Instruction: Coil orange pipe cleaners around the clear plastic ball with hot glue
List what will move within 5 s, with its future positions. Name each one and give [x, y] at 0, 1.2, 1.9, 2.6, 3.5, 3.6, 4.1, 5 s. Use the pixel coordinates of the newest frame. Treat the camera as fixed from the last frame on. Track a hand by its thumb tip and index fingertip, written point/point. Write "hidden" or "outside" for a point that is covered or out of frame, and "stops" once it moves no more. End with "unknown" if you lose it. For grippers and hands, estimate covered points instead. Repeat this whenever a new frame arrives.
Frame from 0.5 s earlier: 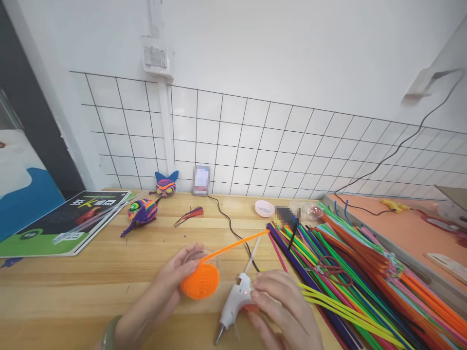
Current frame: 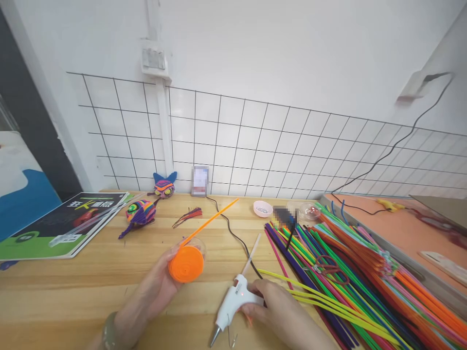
clear plastic ball with coiled orange pipe cleaner: [188, 262] [198, 280] [199, 282] [199, 281] [200, 282] [199, 282] [199, 281] [194, 274]
white hot glue gun: [233, 302] [256, 283] [253, 285] [254, 285] [254, 286] [254, 285] [254, 285] [259, 268]
left hand: [181, 244]/[195, 245] [196, 266]/[201, 246] [197, 270]/[203, 248] [195, 269]/[203, 247] [195, 270]/[204, 248] [195, 269]/[203, 248] [195, 268]/[204, 247] [187, 256]/[196, 243]
right hand: [249, 307]/[250, 308] [248, 292]/[244, 285] [247, 292]/[243, 287] [248, 294]/[243, 288] [247, 293]/[242, 287] [248, 294]/[242, 287] [248, 292]/[244, 287] [255, 281]/[254, 293]

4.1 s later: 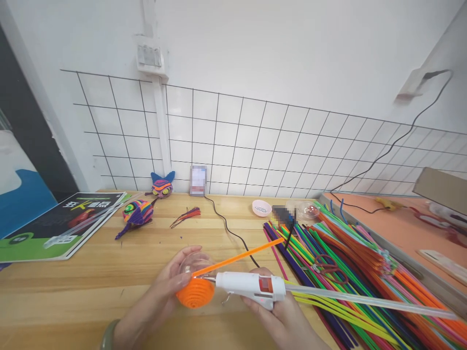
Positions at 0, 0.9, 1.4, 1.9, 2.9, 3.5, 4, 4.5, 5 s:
clear plastic ball with coiled orange pipe cleaner: [196, 283] [191, 276] [195, 277] [203, 291] [203, 288] [205, 289] [211, 288] [224, 294] [219, 301]
white hot glue gun: [252, 286] [256, 269] [227, 306] stops
left hand: [192, 270]/[201, 248] [184, 258]/[193, 244] [191, 270]/[196, 245] [200, 289]/[206, 256] [196, 277]/[204, 256] [197, 272]/[205, 259] [195, 265]/[206, 250] [188, 288]/[213, 257] [206, 291]/[216, 265]
right hand: [245, 293]/[241, 288] [252, 282]/[251, 293] [245, 282]/[253, 295] [248, 290]/[229, 285] [237, 298]/[223, 285] [232, 303]/[220, 276] [216, 332]/[226, 267] [221, 321]/[236, 273] [226, 318]/[226, 288]

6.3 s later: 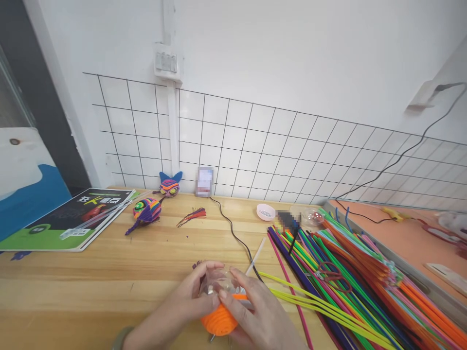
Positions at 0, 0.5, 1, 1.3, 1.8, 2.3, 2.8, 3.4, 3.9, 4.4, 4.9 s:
clear plastic ball with coiled orange pipe cleaner: [220, 303] [218, 297] [218, 296] [218, 295] [217, 298] [215, 303] [211, 291] [204, 270] [198, 265] [203, 272] [203, 271]
white hot glue gun: [239, 295] [239, 295] [239, 295] [239, 295] [239, 295] [239, 295] [239, 295] [232, 310] [258, 279] [258, 285] [254, 290]
left hand: [222, 296]/[225, 269] [214, 287]/[220, 264] [214, 286]/[221, 263] [214, 285]/[221, 263] [218, 285]/[222, 267] [220, 293]/[220, 272] [212, 273]/[213, 261] [200, 255]/[205, 248] [195, 255]/[197, 241] [204, 267]/[204, 246] [206, 272]/[204, 247]
right hand: [228, 311]/[223, 292] [228, 320]/[231, 288] [229, 318]/[232, 287] [229, 318]/[232, 285] [228, 321]/[230, 289] [225, 321]/[225, 293] [240, 304]/[243, 289] [246, 316]/[250, 321] [250, 295]/[252, 297] [255, 294]/[248, 290] [250, 302]/[253, 310]

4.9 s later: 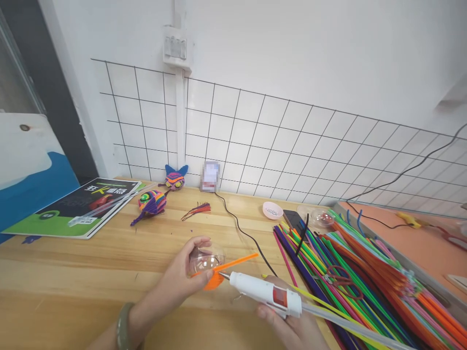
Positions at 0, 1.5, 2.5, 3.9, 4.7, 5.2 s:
clear plastic ball with coiled orange pipe cleaner: [207, 267] [208, 267] [208, 268] [208, 265] [220, 288] [222, 291]
white hot glue gun: [266, 294] [264, 293] [264, 293] [238, 304] [247, 305] [247, 305]
left hand: [211, 268]/[209, 243] [211, 268]/[208, 243] [212, 267]/[209, 243] [205, 259]/[206, 238] [220, 286]/[221, 255] [216, 281]/[224, 256]
right hand: [256, 303]/[259, 311] [254, 303]/[258, 305] [254, 301]/[261, 307] [250, 296]/[257, 301] [259, 302]/[245, 295] [256, 308]/[240, 297]

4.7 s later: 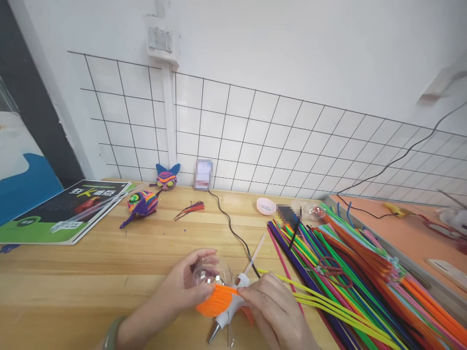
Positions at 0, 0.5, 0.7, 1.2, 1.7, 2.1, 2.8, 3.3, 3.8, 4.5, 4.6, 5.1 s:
clear plastic ball with coiled orange pipe cleaner: [212, 288] [214, 290] [214, 290] [214, 290] [216, 289] [220, 290] [228, 287] [230, 297] [230, 296] [219, 314] stops
left hand: [212, 286]/[214, 254] [208, 281]/[216, 255] [209, 278]/[217, 256] [210, 279]/[217, 257] [207, 275]/[216, 256] [202, 281]/[214, 256] [199, 265]/[215, 263] [220, 291]/[227, 284] [211, 267]/[229, 273] [218, 288]/[228, 278] [220, 288]/[228, 281] [217, 300]/[223, 281]
right hand: [251, 299]/[237, 293] [248, 305]/[232, 296] [247, 302]/[232, 293] [237, 309]/[226, 293] [239, 308]/[229, 289] [233, 314]/[234, 281] [229, 314]/[239, 270] [236, 326]/[236, 273] [238, 321]/[239, 273] [226, 340]/[218, 290] [224, 343]/[218, 291] [225, 340]/[220, 298]

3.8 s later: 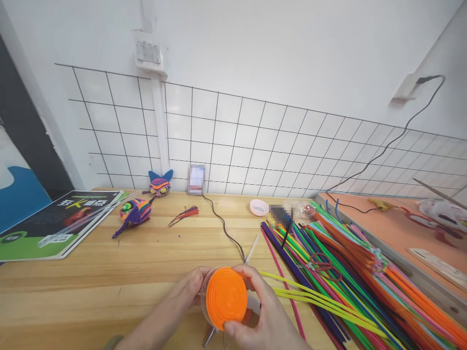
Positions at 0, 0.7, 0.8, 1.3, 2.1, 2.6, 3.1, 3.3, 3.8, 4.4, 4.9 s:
clear plastic ball with coiled orange pipe cleaner: [224, 297] [214, 316] [214, 317] [212, 318] [209, 317] [208, 311] [209, 311] [210, 311] [208, 311] [191, 274] [186, 264]
white hot glue gun: [247, 303] [247, 303] [247, 303] [247, 303] [247, 303] [247, 303] [247, 303] [247, 303] [247, 303] [228, 304] [244, 276]
left hand: [204, 271]/[223, 276] [212, 291]/[222, 280] [214, 290]/[222, 283] [211, 303]/[217, 284] [213, 304]/[214, 281] [208, 294]/[213, 273] [210, 296]/[216, 276] [210, 297]/[216, 276] [210, 294]/[216, 273] [184, 258]/[198, 247] [179, 248]/[192, 239]
right hand: [233, 322]/[232, 274] [222, 343]/[212, 292] [220, 346]/[212, 293] [220, 342]/[213, 300] [214, 334]/[214, 299] [215, 338]/[220, 291] [216, 339]/[221, 291] [216, 338]/[220, 293] [217, 336]/[220, 288] [242, 298]/[249, 309] [248, 287]/[245, 289]

